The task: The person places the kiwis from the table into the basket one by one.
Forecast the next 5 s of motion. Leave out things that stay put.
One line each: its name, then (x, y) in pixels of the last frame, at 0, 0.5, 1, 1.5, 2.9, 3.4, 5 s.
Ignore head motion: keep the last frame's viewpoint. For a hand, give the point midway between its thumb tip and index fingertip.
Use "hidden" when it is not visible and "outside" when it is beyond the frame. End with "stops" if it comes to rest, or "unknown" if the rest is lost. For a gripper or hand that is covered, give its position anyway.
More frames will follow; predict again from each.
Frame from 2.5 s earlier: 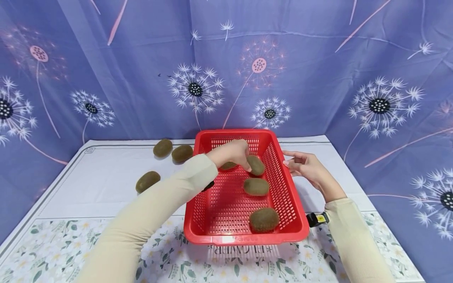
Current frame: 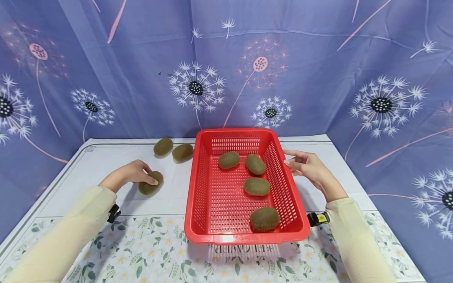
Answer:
brown kiwi: (151, 182) (152, 181) (156, 170) (166, 154) (229, 145) (234, 157) (235, 175)
left hand: (156, 180) (157, 178) (161, 168) (171, 153) (234, 143) (240, 156) (242, 168)

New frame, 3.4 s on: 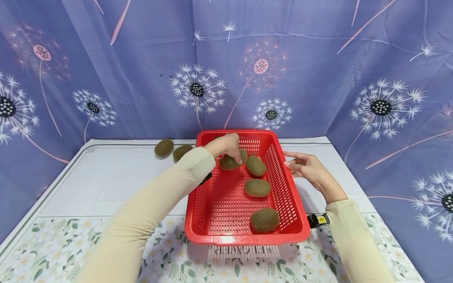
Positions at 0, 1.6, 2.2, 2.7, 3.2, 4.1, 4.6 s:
brown kiwi: (235, 158) (235, 176) stops
left hand: (240, 157) (243, 170) (237, 157) (214, 126) (188, 126) (188, 148) (187, 153)

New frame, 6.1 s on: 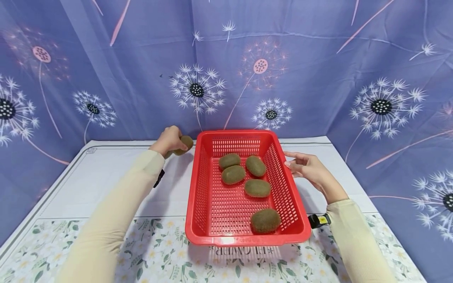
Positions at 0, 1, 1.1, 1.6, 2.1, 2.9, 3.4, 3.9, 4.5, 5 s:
brown kiwi: (183, 145) (204, 129) (209, 132) (226, 149) (234, 169) (236, 184) (235, 190) stops
left hand: (186, 147) (208, 131) (213, 133) (231, 151) (237, 166) (243, 181) (238, 185) (236, 176) (227, 148) (189, 131)

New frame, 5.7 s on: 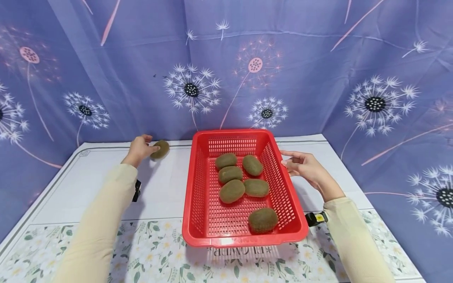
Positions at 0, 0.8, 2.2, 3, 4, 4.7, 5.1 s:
brown kiwi: (159, 149) (160, 149) (157, 139) (189, 134) (245, 155) (256, 186) (256, 194)
left hand: (157, 143) (162, 150) (159, 139) (193, 135) (247, 158) (255, 187) (256, 193)

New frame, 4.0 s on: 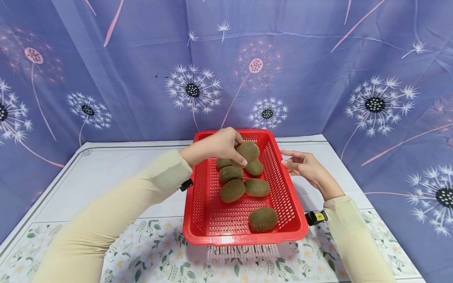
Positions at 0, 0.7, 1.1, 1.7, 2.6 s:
brown kiwi: (246, 154) (256, 185) (256, 192) (256, 200) (255, 200)
left hand: (248, 158) (255, 186) (256, 192) (257, 196) (254, 198)

